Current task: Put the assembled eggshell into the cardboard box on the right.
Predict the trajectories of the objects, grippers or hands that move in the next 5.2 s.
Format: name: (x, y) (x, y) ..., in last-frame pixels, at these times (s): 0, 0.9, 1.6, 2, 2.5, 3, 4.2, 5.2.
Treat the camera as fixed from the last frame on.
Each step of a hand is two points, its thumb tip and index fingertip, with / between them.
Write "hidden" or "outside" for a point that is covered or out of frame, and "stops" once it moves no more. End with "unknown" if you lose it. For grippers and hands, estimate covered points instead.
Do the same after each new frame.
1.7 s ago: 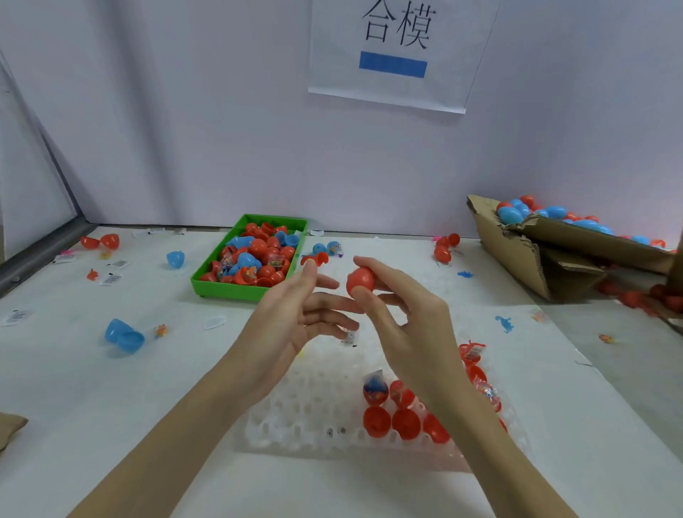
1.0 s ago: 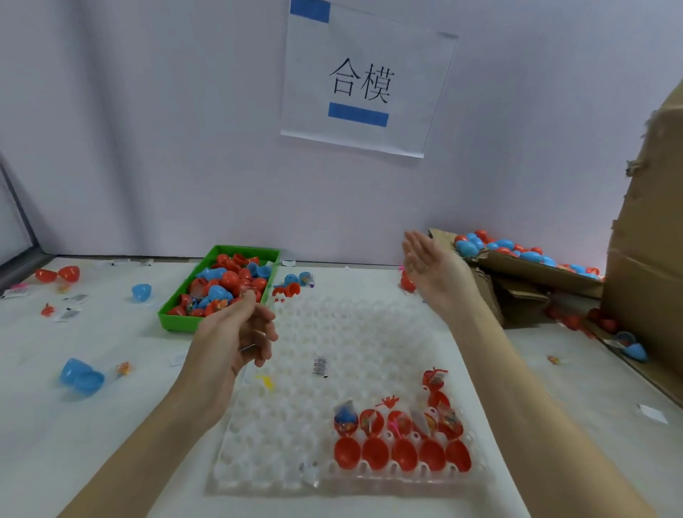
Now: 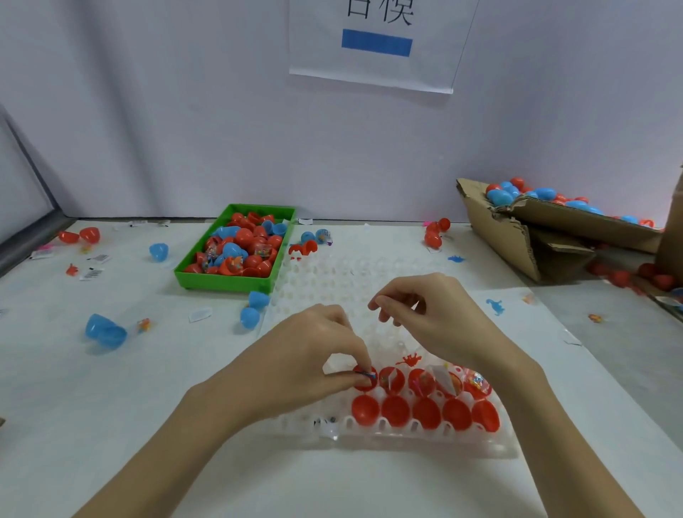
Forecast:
red plastic eggshell: (365, 395) (346, 286) (344, 279) (335, 281) (340, 273) (331, 282) (332, 286) (341, 279)
left hand: (372, 382)/(375, 372) (332, 288)/(332, 286) (326, 276)/(330, 277) (333, 280)/(324, 266) (336, 288)/(335, 256) (337, 298)/(337, 252) (349, 310)/(344, 262) (343, 302)/(345, 256)
right hand: (381, 297)/(370, 306) (356, 286)/(343, 274) (357, 281)/(340, 268) (344, 296)/(336, 264) (352, 287)/(344, 248) (336, 292)/(324, 279) (342, 287)/(315, 290) (340, 286)/(335, 266)

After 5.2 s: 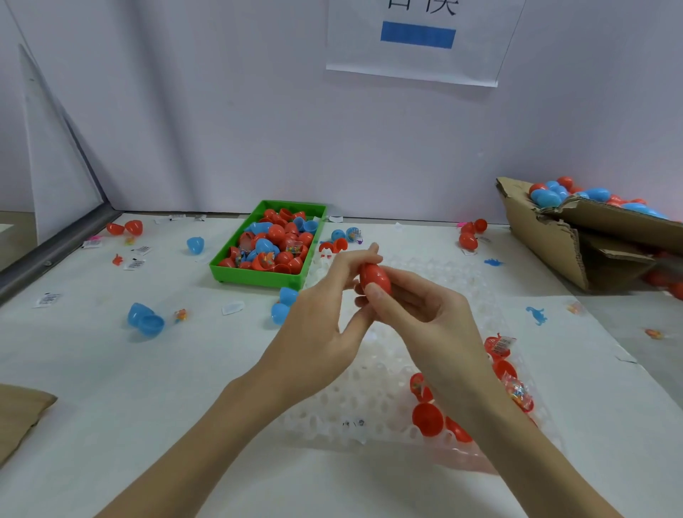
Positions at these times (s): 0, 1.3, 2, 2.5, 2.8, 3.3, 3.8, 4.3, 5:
left hand: (376, 303)/(379, 256) (377, 297)/(374, 260) (374, 291)/(376, 251) (372, 270)/(374, 265) (364, 276)/(382, 279) (356, 266)/(393, 279) (370, 271)/(384, 294) (316, 240)/(348, 282) (432, 394)/(436, 382)
right hand: (374, 287)/(369, 266) (390, 282)/(351, 292) (388, 280)/(353, 282) (366, 299)/(391, 269) (371, 295)/(376, 254) (359, 304)/(369, 246) (369, 307)/(361, 263) (532, 153)/(507, 149) (433, 281)/(420, 285)

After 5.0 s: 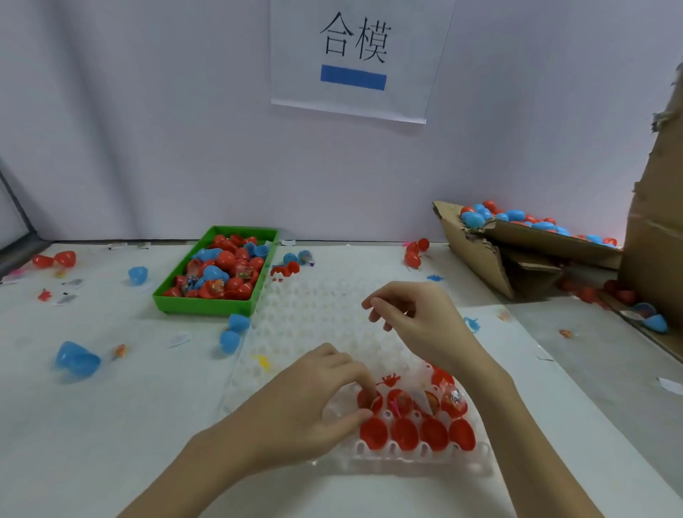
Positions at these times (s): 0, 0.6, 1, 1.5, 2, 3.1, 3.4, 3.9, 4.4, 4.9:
red plastic eggshell: (371, 420) (353, 366) (322, 327) (319, 302) (325, 305) (315, 291) (315, 316) (319, 324) (325, 331) (332, 339)
small red toy figure: (390, 380) (390, 380) (390, 380) (390, 380) (390, 380) (390, 380) (390, 380) (382, 381) (384, 370) (327, 329)
left hand: (375, 407)/(379, 395) (347, 348)/(341, 352) (314, 320)/(305, 325) (311, 301)/(307, 296) (312, 309)/(318, 300) (308, 309)/(297, 288) (307, 318)/(304, 311) (317, 322)/(308, 284) (320, 331)/(313, 324) (330, 340)/(322, 323)
right hand: (376, 300)/(364, 304) (368, 305)/(352, 308) (320, 340)/(317, 317) (323, 318)/(327, 300) (332, 313)/(328, 297) (331, 298)/(326, 273) (371, 330)/(363, 331) (383, 374)/(384, 366) (386, 362)/(389, 359) (336, 330)/(331, 325)

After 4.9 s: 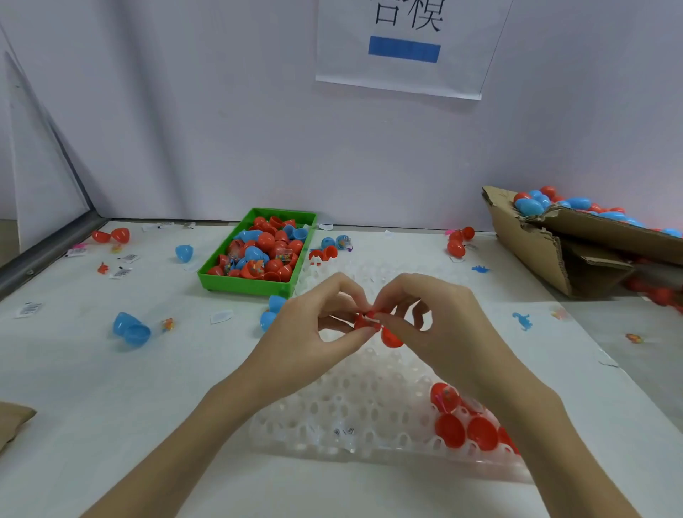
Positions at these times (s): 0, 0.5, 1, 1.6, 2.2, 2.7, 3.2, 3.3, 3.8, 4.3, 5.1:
red plastic eggshell: (378, 327) (369, 295) (359, 299) (363, 292) (362, 292) (365, 285) (361, 287) (364, 289) (350, 287) (349, 292) (362, 288)
small red toy figure: (370, 316) (362, 286) hidden hidden hidden hidden hidden hidden hidden hidden hidden
left hand: (373, 327)/(365, 309) (352, 294)/(354, 286) (357, 311)/(362, 302) (363, 302)/(358, 278) (353, 288)/(358, 277) (364, 302)/(368, 267) (369, 303)/(363, 257) (377, 310)/(364, 257) (359, 301)/(353, 249) (349, 304)/(341, 257) (354, 289)/(364, 269)
right hand: (379, 318)/(374, 312) (397, 290)/(383, 277) (364, 305)/(366, 288) (364, 293)/(367, 275) (369, 284)/(365, 277) (382, 275)/(376, 272) (380, 278)/(367, 280) (379, 281)/(368, 281) (351, 300)/(344, 276) (345, 314)/(350, 275) (352, 304)/(373, 261)

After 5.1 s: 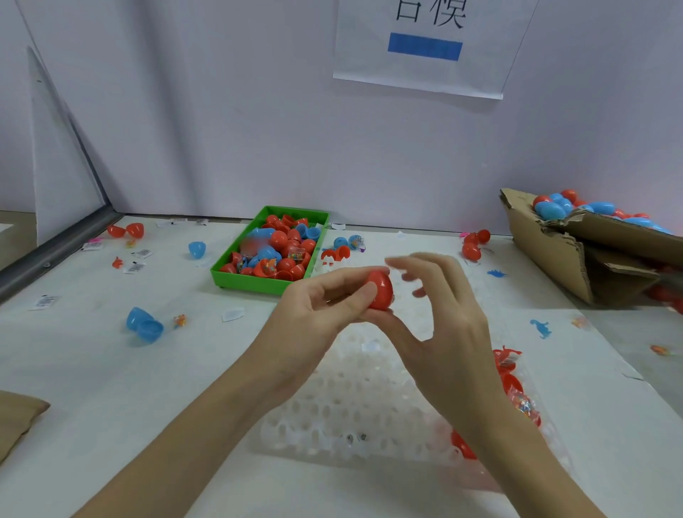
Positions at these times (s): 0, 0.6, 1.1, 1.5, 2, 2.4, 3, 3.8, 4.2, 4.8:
red plastic eggshell: (379, 290) (381, 299) (372, 295) (383, 297) (379, 293) (394, 295) (380, 286) hidden hidden hidden
red plastic eggshell: (462, 444) (462, 444) (462, 444) (462, 444) (462, 444) (462, 444) (462, 444) (462, 444) (473, 429) (442, 352)
left hand: (372, 291)/(380, 271) (372, 298)/(374, 275) (364, 285)/(387, 271) (377, 281)/(417, 294) (370, 282)/(401, 304) (380, 283)/(420, 304) (357, 271)/(377, 295) (430, 383)/(446, 363) (487, 475)/(486, 419) (453, 381)/(448, 332)
right hand: (368, 307)/(391, 263) (374, 320)/(378, 267) (358, 315)/(370, 258) (368, 316)/(373, 273) (372, 305)/(377, 258) (379, 305)/(377, 281) (374, 301)/(378, 265) (473, 266)/(453, 263) (451, 278)/(432, 286) (452, 287)/(438, 293)

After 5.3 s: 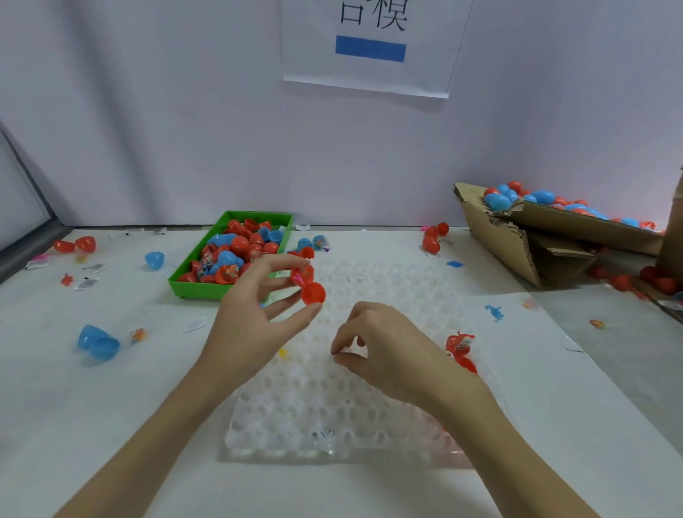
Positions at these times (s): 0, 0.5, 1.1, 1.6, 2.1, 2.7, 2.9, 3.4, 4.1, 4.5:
red plastic eggshell: (307, 284) (330, 301) (336, 308) (337, 311) (325, 298) (339, 291) (333, 291) (337, 285) (327, 283) (324, 283)
small printed paper slip: hidden (365, 270) (355, 285) (345, 295) (324, 283) (330, 284) hidden hidden hidden hidden
left hand: (321, 306)/(309, 267) (342, 328)/(323, 274) (350, 331)/(336, 271) (347, 333)/(345, 280) (343, 316)/(327, 271) (327, 298)/(330, 281) (324, 293)/(324, 286) (324, 290)/(332, 279) (313, 283)/(316, 271) (316, 287)/(320, 272)
right hand: (333, 349)/(327, 345) (368, 269)/(368, 263) (352, 282)/(348, 284) (353, 290)/(337, 296) (331, 298)/(335, 289) (348, 286)/(339, 276) (333, 298)/(343, 273) (333, 301)/(333, 261) (335, 291)/(334, 266) (333, 286)/(332, 266)

